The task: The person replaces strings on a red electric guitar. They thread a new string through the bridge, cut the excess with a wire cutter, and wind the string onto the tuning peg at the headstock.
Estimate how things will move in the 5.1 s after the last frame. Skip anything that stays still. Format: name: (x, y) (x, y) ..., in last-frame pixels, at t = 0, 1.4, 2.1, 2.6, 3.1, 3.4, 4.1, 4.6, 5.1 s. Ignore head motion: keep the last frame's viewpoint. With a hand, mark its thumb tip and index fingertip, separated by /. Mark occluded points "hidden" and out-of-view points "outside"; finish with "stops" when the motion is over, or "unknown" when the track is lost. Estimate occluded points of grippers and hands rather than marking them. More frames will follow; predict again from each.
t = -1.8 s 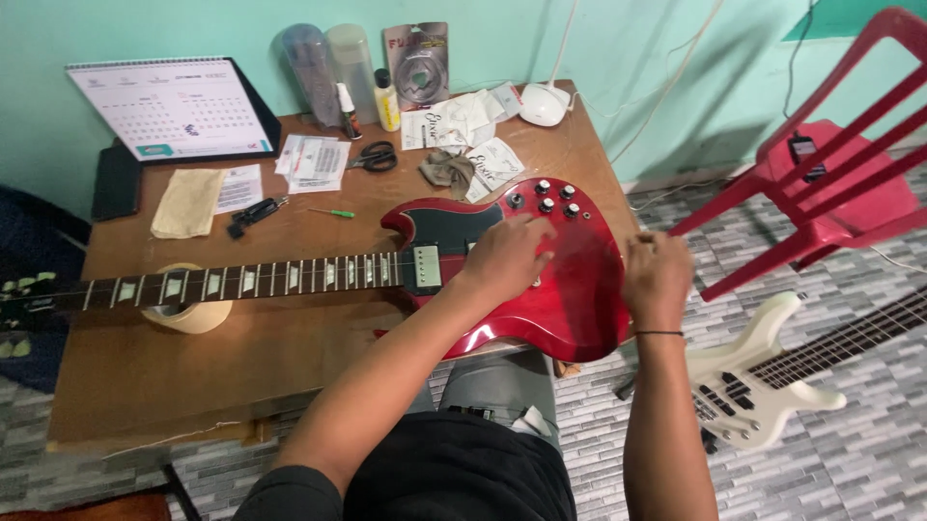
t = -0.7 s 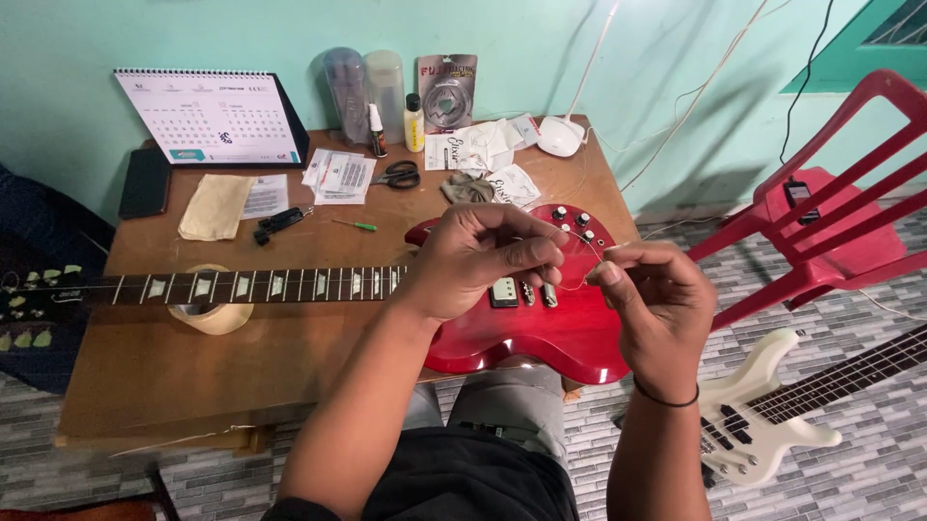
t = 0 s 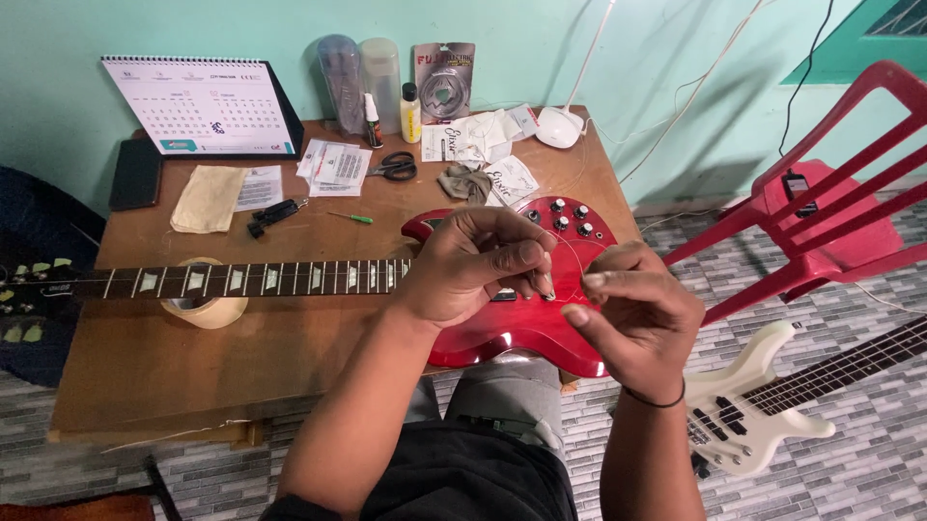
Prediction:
black-handled string cutter: (275, 214) (275, 214) (275, 214) (275, 214) (275, 214) (275, 214) (290, 202) (321, 165) (383, 179)
thin metal guitar string: (574, 260) (531, 244) (507, 244) (493, 237) (500, 245) (477, 240) (507, 234) (498, 195) (466, 154)
left hand: (539, 253)/(548, 242) (544, 204)/(540, 215) (514, 211)/(515, 223) (490, 227)/(488, 224) (500, 252)/(497, 265) (397, 235)/(390, 232) (277, 219)/(272, 211) (309, 170)/(327, 160) (367, 164)/(383, 181)
right hand: (567, 304)/(590, 281) (493, 296)/(508, 269) (501, 267)/(495, 277) (500, 237)/(501, 240) (510, 245)/(512, 249) (512, 245)/(515, 248) (542, 248)/(544, 251) (521, 212)/(516, 220) (486, 152)/(481, 160)

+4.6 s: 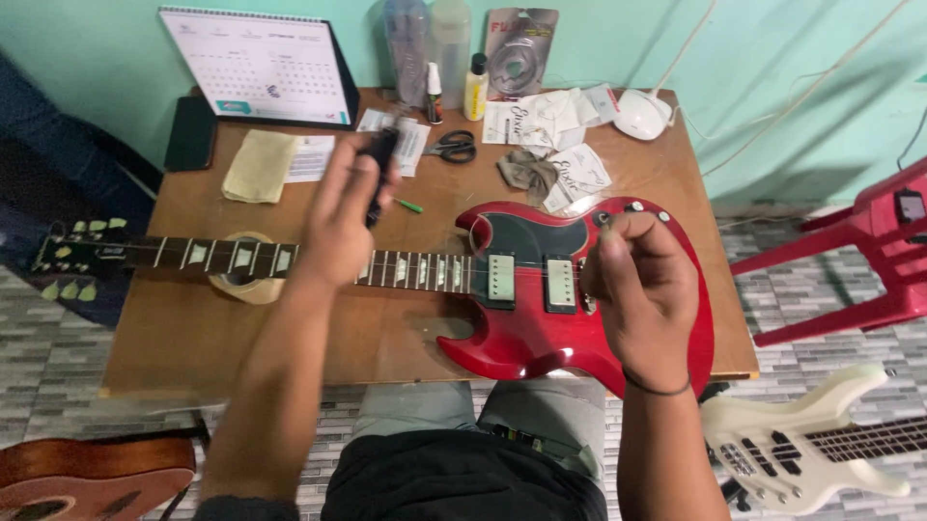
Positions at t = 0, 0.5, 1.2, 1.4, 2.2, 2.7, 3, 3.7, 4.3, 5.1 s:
black-handled string cutter: (380, 156) (445, 175) (453, 182) (445, 184) (461, 209) (458, 210) (452, 208) (447, 209) (453, 209) (435, 198)
thin metal guitar string: (582, 214) (543, 154) (521, 167) (502, 167) (474, 170) (470, 173) (467, 174) (471, 175) (468, 174) (455, 166)
left hand: (367, 163)/(386, 150) (430, 159)/(445, 178) (431, 174)/(452, 191) (429, 177)/(449, 198) (422, 201)/(433, 232) (424, 198)/(435, 227) (417, 188)/(441, 219) (415, 196)/(436, 224) (413, 194)/(438, 226) (396, 181)/(432, 217)
right hand: (610, 238)/(600, 245) (569, 155)/(560, 163) (541, 162)/(543, 173) (520, 163)/(521, 176) (487, 159)/(489, 170) (483, 167)/(486, 178) (485, 170)/(488, 178) (483, 170)/(490, 176) (478, 168)/(486, 175) (465, 161)/(467, 165)

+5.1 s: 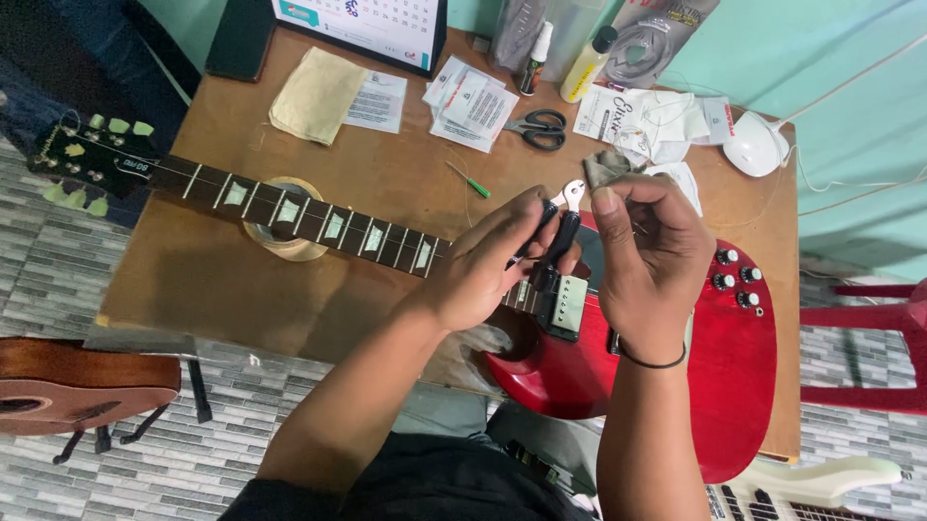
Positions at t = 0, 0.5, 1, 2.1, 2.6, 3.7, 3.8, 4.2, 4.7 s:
black-handled string cutter: (556, 223) (536, 209) (533, 201) hidden (398, 160) stops
thin metal guitar string: (589, 188) (566, 163) (564, 155) outside (873, 324) (845, 280) (849, 275) (852, 376) (867, 232)
left hand: (533, 203)/(553, 251) (523, 175)/(562, 205) (518, 169)/(558, 207) (425, 133)/(416, 144) (784, 349)/(723, 340) (724, 132)/(709, 201) (695, 162)/(654, 231) (874, 424)/outside (775, 213)/(755, 233)
right hand: (606, 187)/(603, 190) (574, 164)/(569, 170) (587, 159)/(578, 162) outside outside (858, 308)/(834, 321) (894, 311)/(869, 310) (824, 333)/(819, 375) outside

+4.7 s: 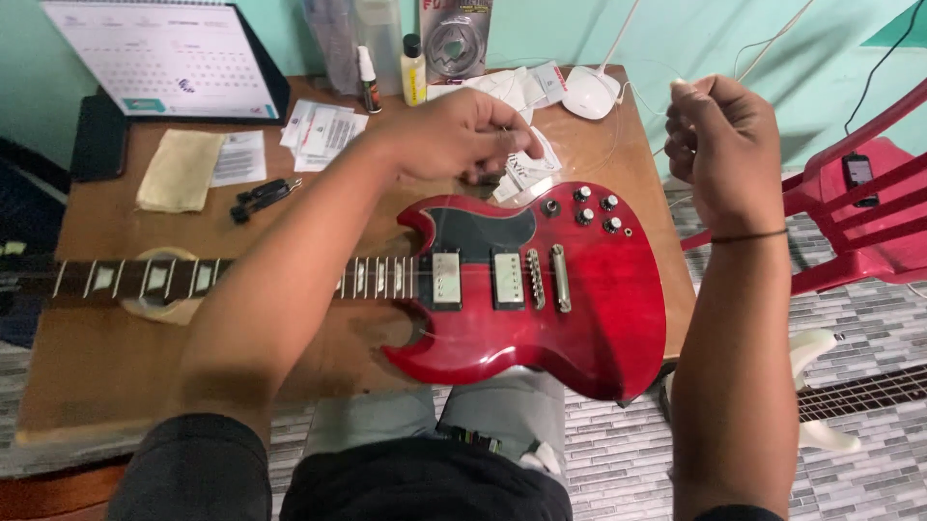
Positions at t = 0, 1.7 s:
left hand: (528, 138)/(536, 161) (502, 140)/(494, 100)
right hand: (678, 85)/(696, 121) (517, 156)/(507, 120)

